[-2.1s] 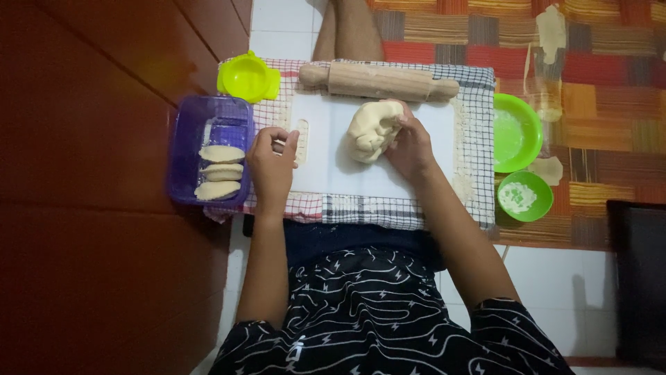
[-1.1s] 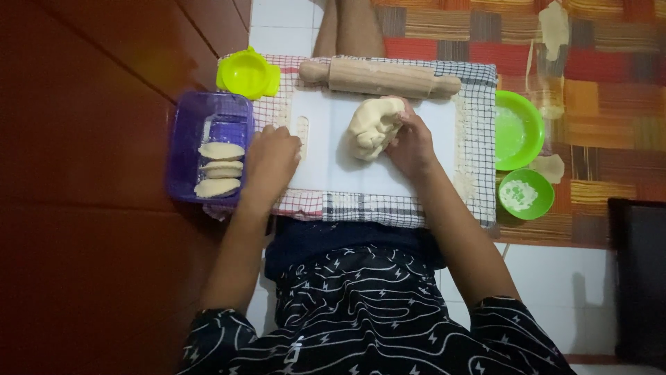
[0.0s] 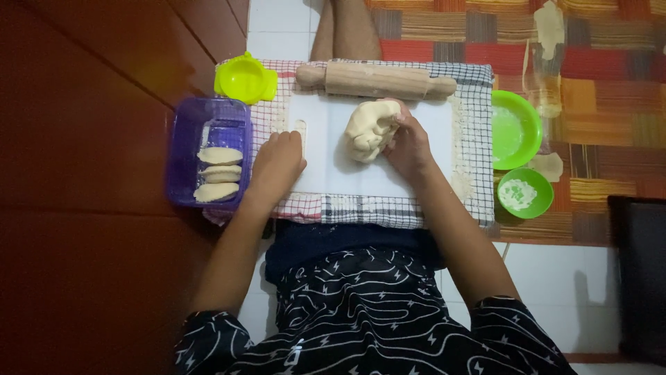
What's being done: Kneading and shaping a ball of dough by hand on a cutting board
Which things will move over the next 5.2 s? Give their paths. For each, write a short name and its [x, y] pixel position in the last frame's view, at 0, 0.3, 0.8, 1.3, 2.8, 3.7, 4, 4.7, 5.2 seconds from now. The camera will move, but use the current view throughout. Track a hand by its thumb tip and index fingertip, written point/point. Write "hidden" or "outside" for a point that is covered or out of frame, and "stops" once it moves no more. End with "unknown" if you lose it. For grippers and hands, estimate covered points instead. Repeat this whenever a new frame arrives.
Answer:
left hand: [298, 159]/[294, 150] [295, 157]/[293, 152] [286, 146]/[287, 147] [290, 148]/[286, 152] [292, 150]/[293, 148] [291, 147]/[290, 150] [297, 157]/[296, 155] [292, 155]/[289, 158] [294, 152]/[291, 158]

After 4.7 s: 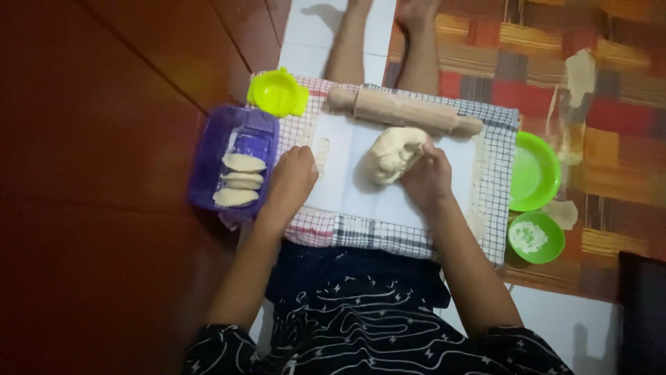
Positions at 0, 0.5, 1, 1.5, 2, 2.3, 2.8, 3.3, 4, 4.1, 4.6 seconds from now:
left hand: [311, 165]/[307, 167] [315, 162]/[311, 168] [316, 146]/[308, 159] [318, 140]/[315, 154] [305, 140]/[304, 116] [313, 135]/[326, 136] [309, 143]/[321, 147] [299, 142]/[324, 150] [310, 140]/[305, 116] [307, 141]/[293, 113] [310, 142]/[315, 127]

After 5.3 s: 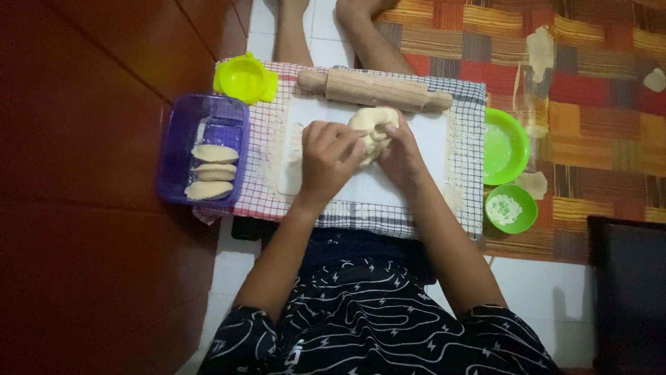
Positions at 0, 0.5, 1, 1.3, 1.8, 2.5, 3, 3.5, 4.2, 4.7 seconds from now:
ball of pale dough: [373, 133] [372, 132] [373, 132] [373, 132] [374, 132] [368, 137] [369, 136] [357, 141] [358, 150] [357, 149]
left hand: [360, 139]/[365, 133] [376, 136]/[373, 134] [374, 133]/[371, 131] [373, 130]/[370, 130] [372, 133]/[365, 135] [361, 132]/[352, 103] [380, 155]/[364, 106] [349, 140]/[354, 101] [377, 163]/[371, 116] [366, 135]/[365, 113]
right hand: [389, 130]/[379, 109] [378, 133]/[376, 111] [379, 130]/[376, 111] [379, 132]/[377, 111] [374, 135]/[377, 112] [390, 122]/[380, 109] [377, 133]/[381, 114] [389, 130]/[368, 111] [366, 155]/[366, 128] [361, 156]/[363, 120]

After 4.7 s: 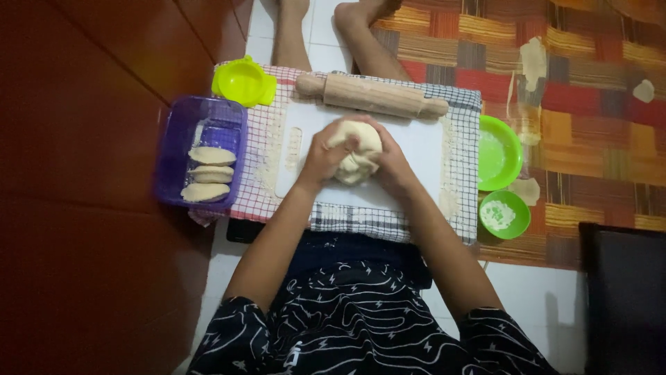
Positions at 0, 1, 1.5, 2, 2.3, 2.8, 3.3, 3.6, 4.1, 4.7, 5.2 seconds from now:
left hand: [364, 137]/[363, 116] [340, 135]/[373, 126] [364, 154]/[377, 136] [355, 151]/[364, 115] [366, 156]/[363, 108] [357, 135]/[357, 119] [369, 156]/[355, 101] [365, 137]/[359, 104] [354, 160]/[360, 108] [362, 157]/[366, 117] [348, 132]/[366, 116]
right hand: [359, 159]/[362, 123] [370, 151]/[358, 137] [359, 158]/[362, 136] [382, 140]/[365, 125] [372, 140]/[368, 112] [369, 149]/[374, 120] [364, 142]/[371, 115] [364, 145]/[369, 115] [377, 139]/[350, 135] [354, 154]/[351, 138] [366, 144]/[348, 133]

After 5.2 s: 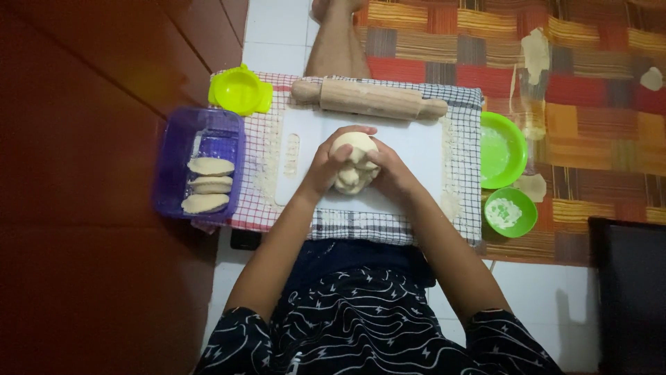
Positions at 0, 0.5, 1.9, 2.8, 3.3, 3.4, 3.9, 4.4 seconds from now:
ball of pale dough: [354, 161] [356, 162] [347, 155] [348, 162] [350, 164] [346, 161] [350, 166] [336, 146]
left hand: [352, 144]/[369, 125] [363, 158]/[371, 129] [338, 138]/[348, 118] [342, 146]/[361, 127] [347, 153]/[364, 135] [338, 148]/[356, 132] [357, 158]/[368, 137] [316, 117]/[327, 105]
right hand: [371, 153]/[352, 142] [366, 160]/[357, 138] [356, 166]/[361, 120] [361, 168]/[355, 123] [357, 171]/[359, 122] [357, 178]/[357, 121] [355, 174]/[355, 139] [354, 188]/[356, 117]

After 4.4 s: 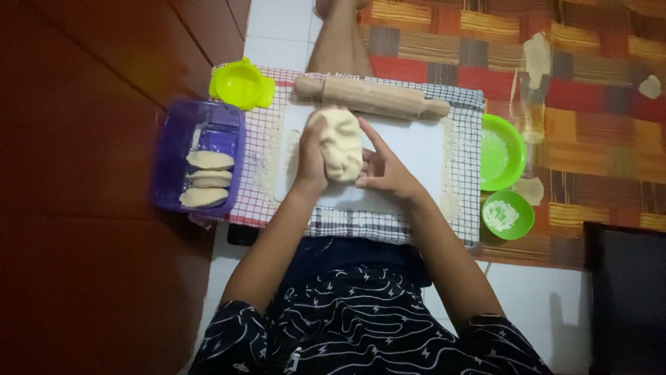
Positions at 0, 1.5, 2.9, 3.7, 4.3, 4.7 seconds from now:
ball of pale dough: [339, 144] [366, 144] [369, 141] [374, 138] [377, 144] [379, 136]
left hand: [320, 113]/[331, 102] [380, 154]/[355, 103] [369, 146]/[358, 119] [369, 143]/[366, 105] [377, 160]/[356, 104] [375, 150]/[359, 115]
right hand: [356, 186]/[360, 115] [376, 150]/[374, 118] [371, 146]/[377, 116] [395, 137]/[383, 110] [371, 143]/[383, 118] [396, 144]/[399, 110]

